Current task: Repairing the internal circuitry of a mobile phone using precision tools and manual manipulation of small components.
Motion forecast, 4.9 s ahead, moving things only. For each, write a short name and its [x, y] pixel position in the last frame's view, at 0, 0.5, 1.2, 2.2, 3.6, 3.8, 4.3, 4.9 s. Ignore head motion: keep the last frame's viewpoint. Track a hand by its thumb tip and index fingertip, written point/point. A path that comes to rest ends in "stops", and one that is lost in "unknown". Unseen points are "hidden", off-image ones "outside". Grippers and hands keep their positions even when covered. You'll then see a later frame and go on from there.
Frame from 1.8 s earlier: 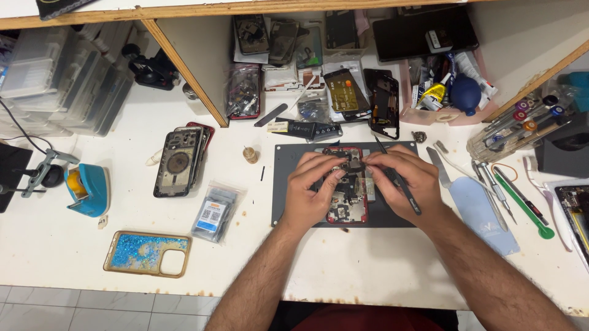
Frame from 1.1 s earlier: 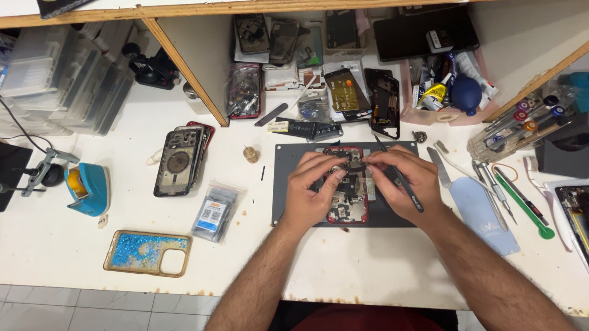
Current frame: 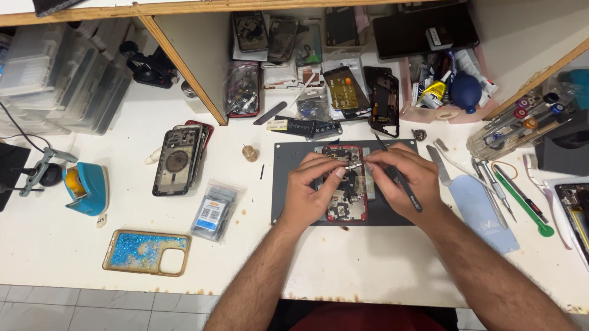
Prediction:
black tweezers: [399, 177] [450, 171] [479, 206] [471, 197] stops
small dark phone module with metal shield: [350, 165] [350, 163] [355, 165] [356, 172] [367, 174] stops
left hand: [343, 168]/[348, 161] [343, 170]/[343, 160] [348, 173]/[347, 161] [355, 180]/[353, 167] [361, 195]/[359, 175] [364, 189]/[359, 170] [363, 185]/[357, 164] [366, 186]/[361, 167]
right hand: [369, 160]/[368, 157] [426, 154]/[416, 144] [487, 207]/[473, 198] [370, 173]/[364, 159] [390, 175]/[387, 165] [388, 176]/[385, 165] [377, 176]/[376, 165] [373, 174]/[373, 162]

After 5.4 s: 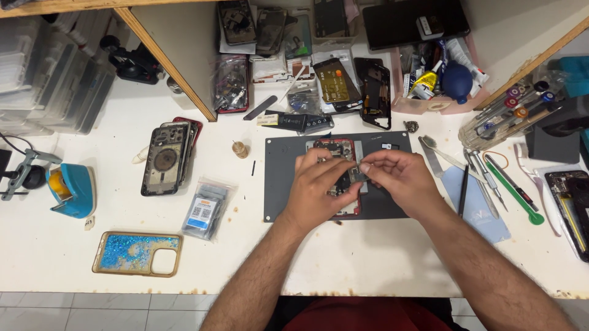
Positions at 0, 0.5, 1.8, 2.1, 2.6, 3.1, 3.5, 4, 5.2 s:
small dark phone module with metal shield: [355, 172] [355, 172] [352, 170] [352, 171] [352, 172] [353, 175] [297, 140] [281, 170] [282, 169]
left hand: [361, 183]/[355, 162] [358, 182]/[355, 162] [345, 171]/[348, 163] [346, 170]/[349, 163] [346, 170]/[349, 161] [352, 186]/[355, 164] [298, 155]/[290, 137] [279, 180]/[272, 167] [284, 175]/[275, 160]
right hand: [364, 170]/[363, 162] [366, 170]/[363, 161] [362, 172]/[358, 160] [361, 173]/[359, 161] [362, 173]/[359, 161] [361, 172]/[358, 161] [368, 166]/[369, 154] [361, 177]/[360, 167] [350, 197]/[349, 186]

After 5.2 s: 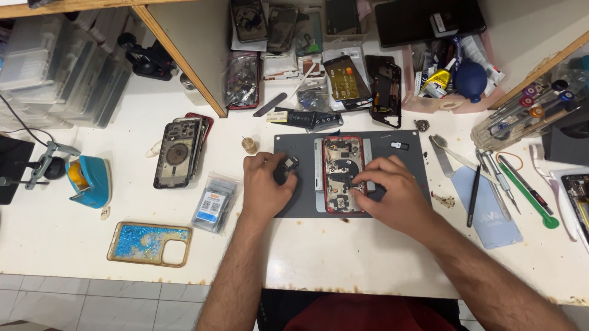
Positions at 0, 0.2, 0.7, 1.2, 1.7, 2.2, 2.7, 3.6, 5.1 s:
thin silver metal bracket: [341, 170] [341, 170] [353, 179] [350, 155] [348, 157] [349, 161] [349, 158] [346, 149] [343, 155]
left hand: [290, 171]/[282, 156] [290, 169]/[283, 155] [290, 165]/[288, 156] [332, 161]/[333, 155] [340, 153]/[343, 149] [339, 157]/[342, 154] [339, 157]/[344, 154] [336, 155]/[340, 151] [332, 153]/[335, 151]
right hand: [356, 194]/[355, 183] [356, 194]/[354, 183] [361, 185]/[363, 177] [367, 155]/[374, 143] [362, 163]/[364, 154] [361, 165]/[362, 156] [362, 166]/[361, 154] [360, 166]/[360, 155] [358, 167]/[356, 155]

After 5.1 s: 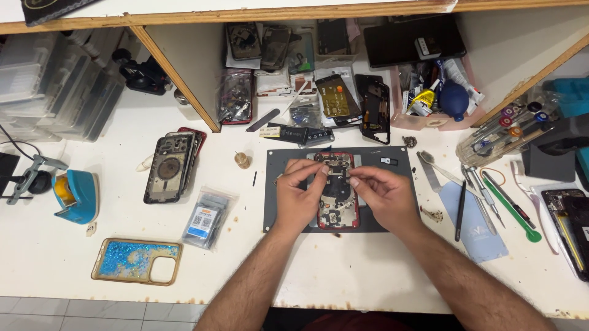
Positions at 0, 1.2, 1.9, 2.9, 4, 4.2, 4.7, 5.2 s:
thin silver metal bracket: [337, 171] [338, 172] [337, 167] [302, 162] hidden hidden hidden hidden
small silver metal strip: hidden hidden hidden hidden [345, 202] [351, 184] [359, 170] [346, 170]
left hand: [326, 168]/[329, 167] [326, 170]/[331, 167] [328, 170]/[330, 169] [277, 154]/[283, 154] [272, 177]/[270, 176] [275, 181]/[272, 180] [277, 180]/[275, 180] [310, 170]/[312, 159]
right hand: [351, 182]/[350, 171] [351, 183]/[348, 174] [351, 183]/[349, 174] [355, 191]/[347, 180] [357, 203]/[351, 202] [360, 188]/[356, 182] [369, 170]/[366, 165] [360, 178]/[360, 170]

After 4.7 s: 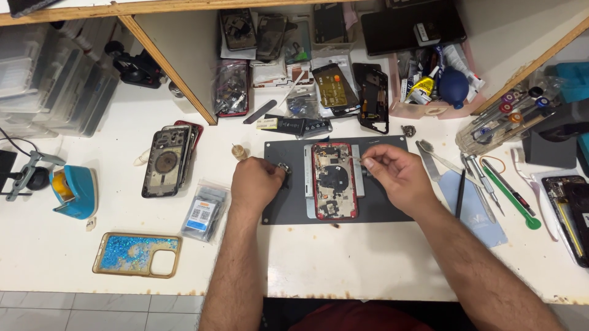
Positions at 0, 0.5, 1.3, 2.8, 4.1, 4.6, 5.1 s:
small silver metal strip: [356, 160] [342, 161] [306, 148] [308, 149] [328, 161] [321, 160] [307, 151]
left hand: [274, 172]/[272, 172] [306, 161]/[308, 150] [300, 154]/[299, 143] [300, 157]/[299, 146] [319, 166]/[321, 156] [319, 165]/[321, 156] [302, 159]/[305, 149]
right hand: [366, 160]/[363, 155] [357, 168]/[356, 160] [354, 166]/[353, 155] [381, 112]/[380, 110] [450, 162]/[447, 156] [469, 156]/[464, 151] [418, 157]/[422, 147]

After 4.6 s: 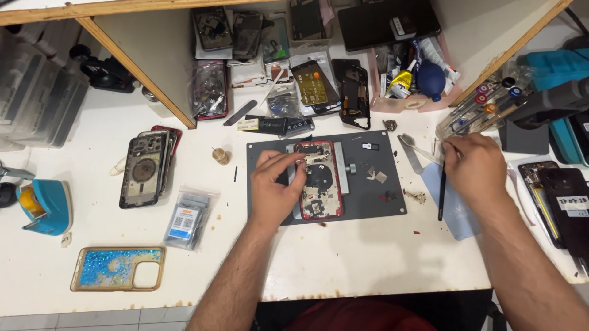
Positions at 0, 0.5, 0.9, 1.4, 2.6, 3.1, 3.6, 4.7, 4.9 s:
small silver metal strip: [305, 158] [290, 150] [291, 148] [287, 149] hidden hidden hidden hidden hidden
small black flex connector: [316, 206] [316, 206] [316, 206] [316, 206] [315, 206] [317, 182] [317, 168] [310, 157] [311, 157]
left hand: [302, 164]/[304, 154] [285, 158]/[287, 147] [284, 160]/[284, 149] [280, 158]/[281, 148] [291, 162]/[295, 155] [291, 166]/[302, 158] [309, 172]/[312, 160] [304, 164]/[303, 154] [304, 164]/[303, 154]
right hand: [450, 146]/[446, 141] [401, 149]/[404, 140] [331, 155]/[326, 146] [317, 160]/[316, 152] [320, 213]/[312, 200] [331, 184]/[324, 177] [325, 172]/[322, 162] [440, 181]/[450, 172] [436, 174]/[436, 169]

